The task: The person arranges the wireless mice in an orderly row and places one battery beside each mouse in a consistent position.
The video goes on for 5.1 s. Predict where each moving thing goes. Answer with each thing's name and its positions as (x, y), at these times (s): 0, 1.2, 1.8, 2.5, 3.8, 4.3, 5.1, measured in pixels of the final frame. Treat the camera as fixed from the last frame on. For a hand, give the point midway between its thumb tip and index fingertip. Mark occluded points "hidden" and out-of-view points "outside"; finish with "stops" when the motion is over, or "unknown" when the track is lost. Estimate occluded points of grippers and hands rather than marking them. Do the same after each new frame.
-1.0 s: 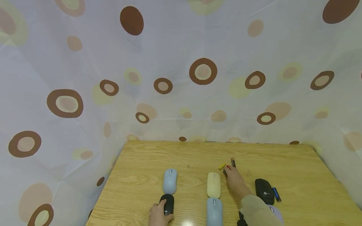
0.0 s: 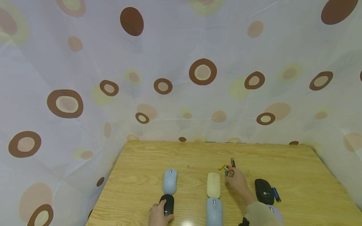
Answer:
dark green and black battery: (228, 173) (223, 184) (223, 184) (223, 184) (222, 187) stops
right hand: (230, 172) (226, 182) (226, 182) (226, 182) (227, 166) (228, 170) (227, 170)

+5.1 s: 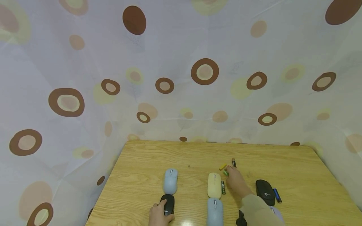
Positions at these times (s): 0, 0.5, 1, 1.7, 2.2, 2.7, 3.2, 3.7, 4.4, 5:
light green battery: (226, 173) (212, 168) (194, 173) (182, 180) (181, 181) stops
right hand: (228, 171) (213, 168) (196, 172) (186, 178) (185, 178) (184, 178) (184, 178) (186, 176) (207, 155) (230, 161)

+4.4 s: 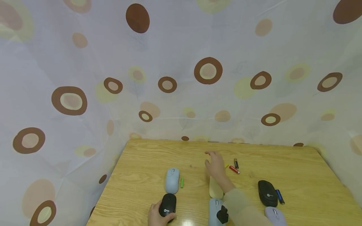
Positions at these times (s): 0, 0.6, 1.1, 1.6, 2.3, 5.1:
right hand: (209, 155) (232, 161) (234, 165) (235, 169) (236, 162) unknown

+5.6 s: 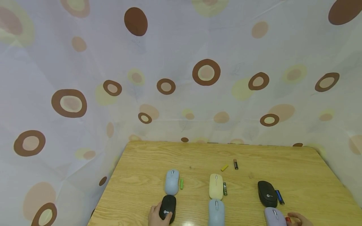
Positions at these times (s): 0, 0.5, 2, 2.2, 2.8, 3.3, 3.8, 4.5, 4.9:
black and gold battery: (235, 164) (235, 164) (234, 165) (234, 166) (236, 169) (238, 169) (236, 169) (233, 188) (233, 205)

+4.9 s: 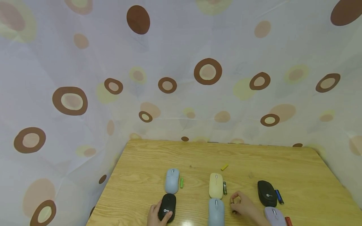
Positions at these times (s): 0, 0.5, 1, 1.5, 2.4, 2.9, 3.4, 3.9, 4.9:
black and gold battery: (232, 204) (230, 213) (228, 214) stops
right hand: (233, 199) (230, 210) (230, 211) (229, 211) (230, 204) (234, 172) (231, 163) (227, 163) (230, 171)

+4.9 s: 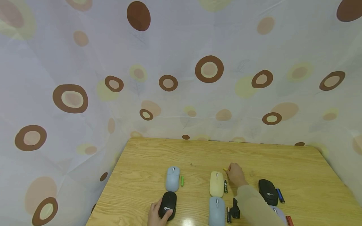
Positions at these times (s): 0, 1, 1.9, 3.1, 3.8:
yellow battery: (227, 168) (225, 168) (194, 191) (180, 209) (178, 209)
right hand: (231, 170) (227, 164) (197, 187) (184, 203) (183, 203)

